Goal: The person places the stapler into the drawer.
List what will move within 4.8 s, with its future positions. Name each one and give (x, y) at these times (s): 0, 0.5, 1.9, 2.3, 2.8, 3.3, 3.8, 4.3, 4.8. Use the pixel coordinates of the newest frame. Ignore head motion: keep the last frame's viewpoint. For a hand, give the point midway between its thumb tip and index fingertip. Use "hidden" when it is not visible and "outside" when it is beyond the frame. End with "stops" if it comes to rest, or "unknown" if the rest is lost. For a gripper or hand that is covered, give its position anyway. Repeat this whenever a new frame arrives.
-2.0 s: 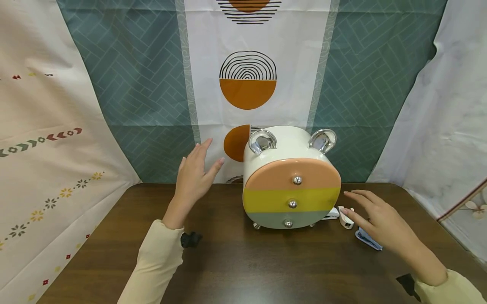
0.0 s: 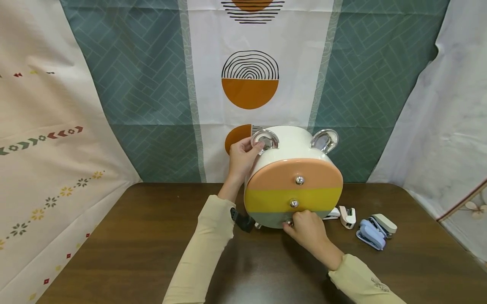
green drawer with silver knob: (288, 219) (290, 223) (299, 245) stops
right hand: (291, 227) (292, 233) (302, 278) (301, 281) (321, 284) (361, 256) (370, 238) (371, 241) (368, 232)

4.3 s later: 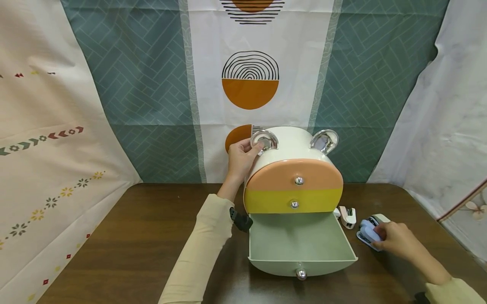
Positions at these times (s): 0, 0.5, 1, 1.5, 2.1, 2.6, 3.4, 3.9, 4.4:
blue mini stapler: (370, 236) (368, 227) (358, 223) (328, 233) (302, 246) (293, 249) stops
right hand: (372, 241) (368, 232) (360, 227) (328, 234) (301, 247) (294, 252) (310, 241) (347, 217) (348, 211)

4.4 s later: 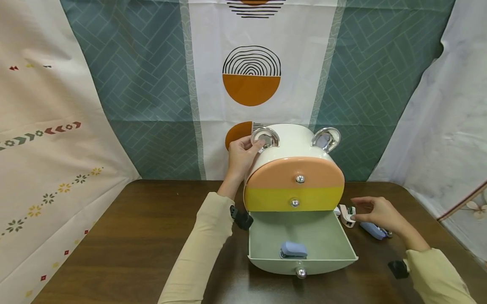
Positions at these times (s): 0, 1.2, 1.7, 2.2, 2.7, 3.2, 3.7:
pink and white mini stapler: (348, 216) (349, 216) (361, 218) (353, 229) (323, 237) (312, 245) (299, 247)
right hand: (349, 210) (346, 216) (358, 218) (349, 231) (319, 240) (309, 249) (297, 252)

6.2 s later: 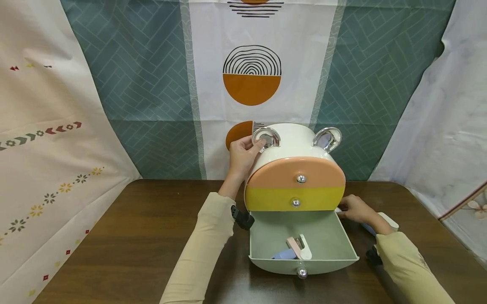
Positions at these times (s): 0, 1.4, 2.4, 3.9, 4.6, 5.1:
white mini stapler: hidden (352, 221) (314, 242) stops

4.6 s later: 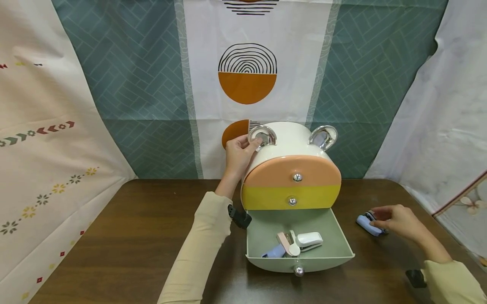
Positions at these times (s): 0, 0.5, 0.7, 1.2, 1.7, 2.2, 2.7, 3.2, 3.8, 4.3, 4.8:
blue mini stapler: (370, 225) (368, 224) (365, 224) (361, 220) (363, 213) (354, 220) (336, 241) (324, 247) (311, 251) stops
right hand: (369, 219) (369, 226) (369, 228) (361, 222) (360, 215) (352, 222) (334, 241) (322, 253) (311, 252) (316, 248) (345, 221)

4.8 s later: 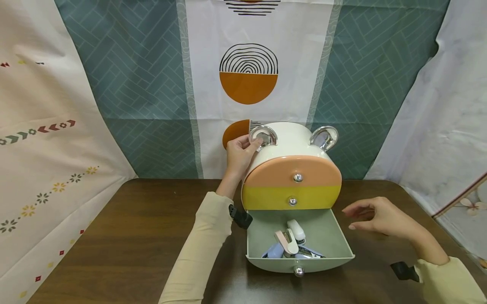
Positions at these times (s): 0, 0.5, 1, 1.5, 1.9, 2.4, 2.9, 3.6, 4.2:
gray-green mini stapler: (382, 221) (382, 221) (380, 221) (381, 221) (381, 218) (377, 214) (363, 219) (328, 233) (312, 236)
right hand: (345, 222) (372, 210) (377, 217) (379, 218) (379, 215) (374, 210) (359, 219) (321, 234) (306, 238)

